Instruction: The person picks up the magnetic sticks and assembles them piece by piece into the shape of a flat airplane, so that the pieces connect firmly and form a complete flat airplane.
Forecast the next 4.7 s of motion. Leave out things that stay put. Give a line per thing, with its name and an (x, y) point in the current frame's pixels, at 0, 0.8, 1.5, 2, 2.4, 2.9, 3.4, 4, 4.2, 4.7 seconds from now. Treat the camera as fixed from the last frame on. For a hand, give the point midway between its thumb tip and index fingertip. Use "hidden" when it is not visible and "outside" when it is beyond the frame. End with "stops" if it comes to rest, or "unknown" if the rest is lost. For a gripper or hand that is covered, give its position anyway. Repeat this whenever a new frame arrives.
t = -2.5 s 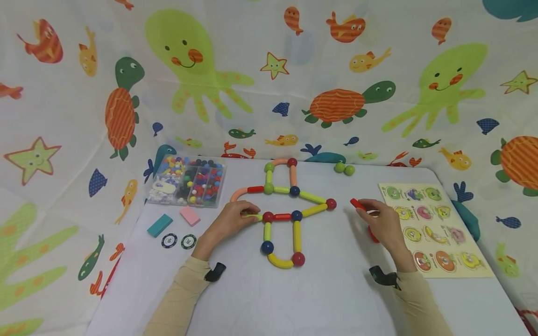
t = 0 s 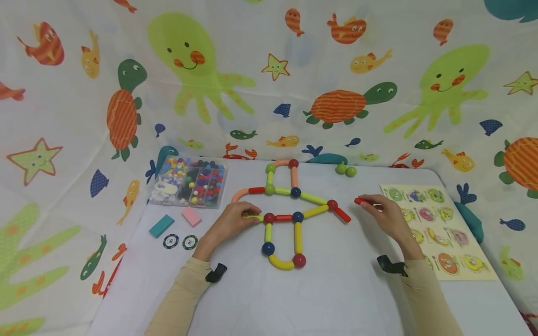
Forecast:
short red magnetic stick: (362, 202) (343, 201) stops
green magnetic ball: (351, 172) (351, 172) (351, 172) (351, 172) (351, 172) (351, 171) (361, 186) (356, 200) stops
right hand: (357, 202) (338, 203) (338, 203) (356, 171) (350, 168) (351, 168) (360, 182) (354, 197) (354, 197) (360, 180)

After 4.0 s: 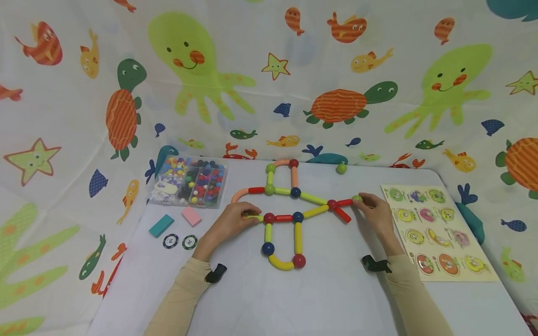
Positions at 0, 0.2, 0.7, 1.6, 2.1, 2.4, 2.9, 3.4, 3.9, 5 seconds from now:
green magnetic ball: (341, 169) (341, 169) (341, 169) (340, 170) (343, 162) (350, 169) (358, 213) (353, 226) stops
right hand: (354, 197) (354, 198) (361, 180) (339, 168) (339, 161) (348, 166) (356, 213) (349, 225) (375, 227) (400, 272)

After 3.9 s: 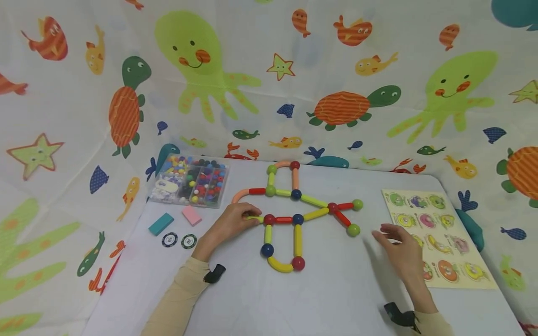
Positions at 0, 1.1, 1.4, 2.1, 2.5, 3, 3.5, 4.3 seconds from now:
short red magnetic stick: hidden (409, 274) (407, 258) (361, 218) (357, 218) stops
left hand: (255, 219) (255, 218) (255, 218) (257, 217) (281, 217) (335, 223) (348, 233) (348, 231)
right hand: (376, 230) (400, 276) (397, 258) (358, 212) stops

